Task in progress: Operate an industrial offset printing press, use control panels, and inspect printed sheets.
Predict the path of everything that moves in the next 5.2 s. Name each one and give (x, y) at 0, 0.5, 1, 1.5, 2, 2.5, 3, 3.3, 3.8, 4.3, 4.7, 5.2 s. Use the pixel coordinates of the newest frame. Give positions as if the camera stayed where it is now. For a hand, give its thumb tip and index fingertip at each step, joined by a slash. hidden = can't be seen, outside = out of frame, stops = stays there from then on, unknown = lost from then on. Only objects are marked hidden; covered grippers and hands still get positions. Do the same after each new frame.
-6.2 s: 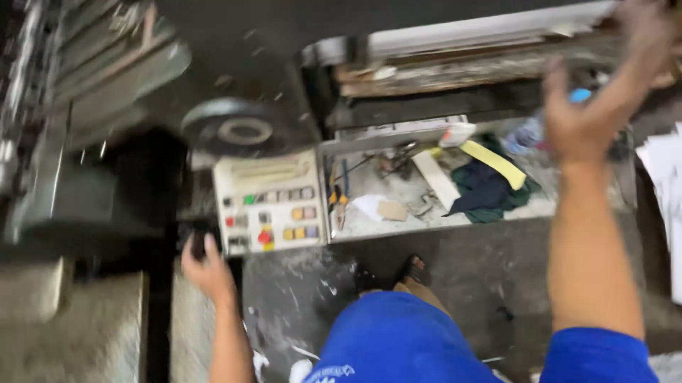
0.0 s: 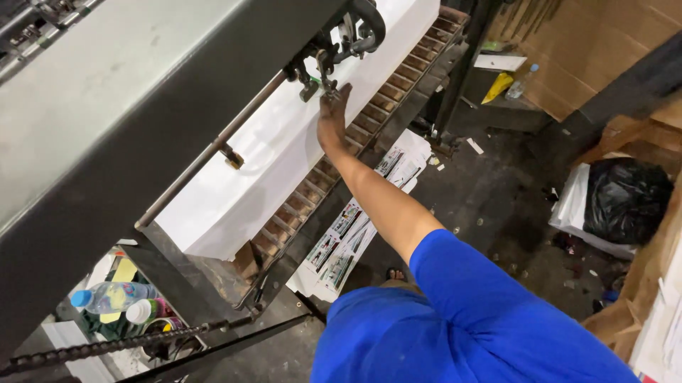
right hand: (325, 94)/(349, 81) (337, 126)/(353, 115) (565, 297)/(599, 294) (643, 340)/outside outside outside (648, 348)/(652, 357) (638, 335)/(635, 354) (657, 295)/(645, 316) (660, 286)/(659, 313) (607, 317)/(619, 339) (624, 304)/(636, 327)

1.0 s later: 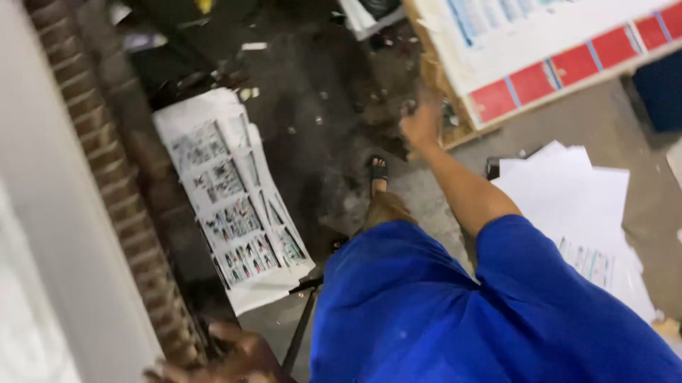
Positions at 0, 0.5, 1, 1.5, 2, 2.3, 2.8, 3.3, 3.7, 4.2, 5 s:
large blue-printed catalog sheets: (522, 27) (522, 27) outside outside outside outside outside outside outside outside outside
right hand: (401, 108)/(412, 81) (462, 75)/(488, 43) (487, 49)/(491, 49) (483, 55)/(490, 53) (470, 73)/(477, 76) (459, 73)/(469, 86) (440, 35)/(451, 54) (436, 27)/(454, 44) (436, 82)/(455, 87) (434, 62)/(454, 67) (438, 86)/(450, 93)

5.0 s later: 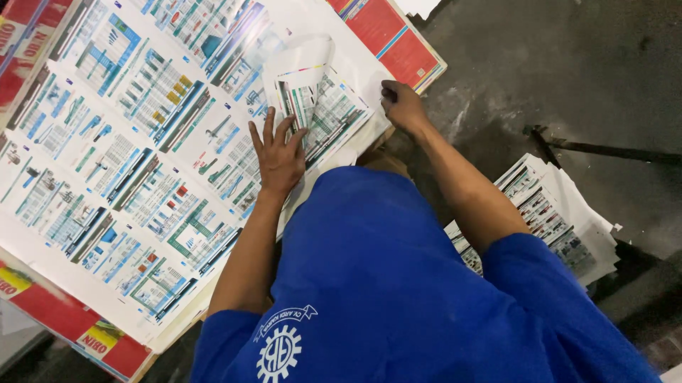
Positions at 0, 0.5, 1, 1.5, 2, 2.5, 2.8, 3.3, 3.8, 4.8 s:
left hand: (297, 146)/(306, 132) (320, 152)/(313, 136) (307, 144)/(305, 140) (313, 145)/(308, 146) (321, 150)/(310, 148) (311, 146)/(315, 137) (291, 143)/(299, 127) (329, 150)/(315, 128) (316, 147)/(320, 142) (318, 144)/(314, 140)
right hand: (386, 100)/(384, 82) (360, 88)/(364, 90) (345, 72)/(354, 89) (368, 91)/(372, 88) (373, 84)/(371, 95) (373, 98)/(374, 85) (372, 99)/(374, 88) (364, 92)/(381, 81) (363, 95)/(365, 94) (360, 84)/(375, 103)

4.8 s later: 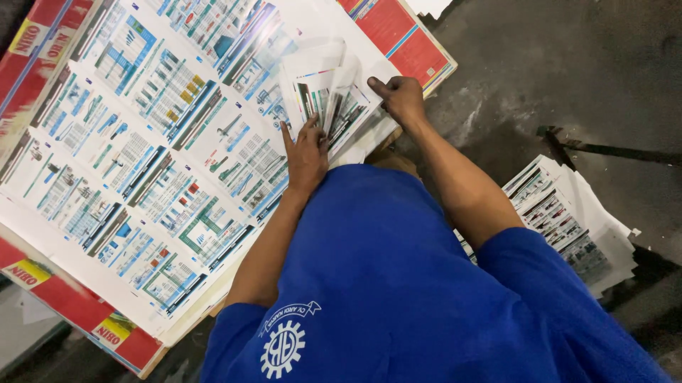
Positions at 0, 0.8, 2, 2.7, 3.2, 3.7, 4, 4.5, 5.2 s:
large blue-printed catalog sheets: (176, 144) (179, 144) (178, 142) (175, 141) (164, 140) (158, 150) (155, 155) (142, 156) (149, 156)
large green-printed catalog sheets: hidden hidden hidden (342, 114) (314, 89) (328, 118) (316, 109) (313, 108) (328, 126)
left hand: (328, 141)/(323, 137) (324, 141)/(322, 141) (303, 134)/(293, 117) (308, 141)/(297, 113) (287, 157)/(283, 150) (283, 152)/(291, 123) (274, 149)/(281, 120) (248, 137)/(241, 115) (228, 138)/(225, 112)
right hand: (370, 81)/(384, 101) (386, 72)/(380, 95) (340, 76)/(343, 64) (365, 102)/(365, 100) (346, 112)/(345, 125) (338, 119)/(343, 134) (352, 107)/(351, 119) (399, 115)/(396, 115) (405, 123)/(411, 117)

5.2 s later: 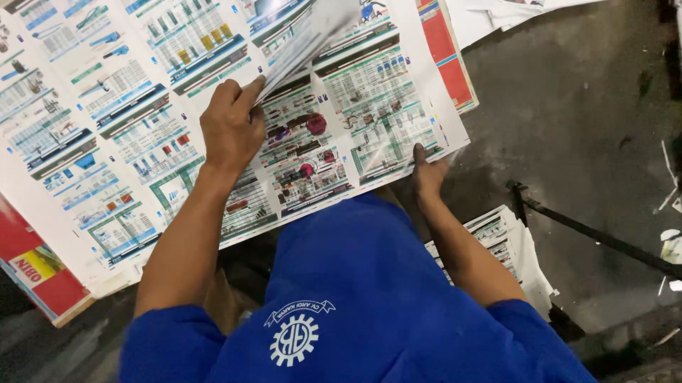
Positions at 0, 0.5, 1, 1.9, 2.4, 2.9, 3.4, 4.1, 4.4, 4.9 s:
large blue-printed catalog sheets: (165, 96) (166, 103) (185, 92) (183, 94) (183, 91) (192, 101) (195, 96) (190, 95) stops
large green-printed catalog sheets: (341, 122) (357, 124) (371, 130) (371, 108) hidden hidden hidden hidden hidden hidden
left hand: (253, 105)/(262, 78) (281, 122)/(284, 96) (301, 134)/(312, 110) (302, 137)/(313, 107) (326, 147)/(334, 121) (317, 139)/(324, 110) (329, 139)/(344, 118) (328, 116)/(323, 82) (300, 98)/(315, 78) (341, 121)/(339, 111)
right hand: (416, 145)/(421, 140) (416, 148)/(425, 144) (385, 166)/(388, 162) (363, 122)/(364, 120) (356, 121)/(351, 117) (344, 121)/(344, 111) (353, 134)/(351, 125) (355, 133)/(361, 100) (419, 110)/(440, 83) (408, 85)/(418, 75)

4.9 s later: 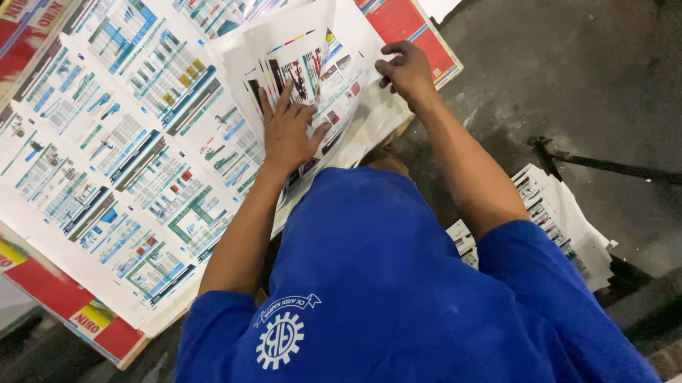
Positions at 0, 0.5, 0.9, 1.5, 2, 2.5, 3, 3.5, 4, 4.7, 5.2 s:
left hand: (319, 123)/(315, 113) (307, 121)/(307, 110) (293, 116)/(269, 91) (344, 165)/(340, 121) (325, 149)/(334, 120) (342, 150)/(324, 120) (292, 127)/(297, 96) (340, 146)/(326, 119) (320, 130)/(316, 122) (336, 145)/(323, 123) (337, 142)/(311, 101)
right hand: (378, 69)/(387, 56) (386, 66)/(389, 53) (395, 73)/(397, 66) (395, 118)/(401, 103) (391, 122)/(394, 104) (361, 135)/(357, 107) (392, 95)/(394, 76) (359, 100)/(357, 109) (376, 104)/(376, 101) (360, 95)/(366, 90) (375, 86)/(362, 78)

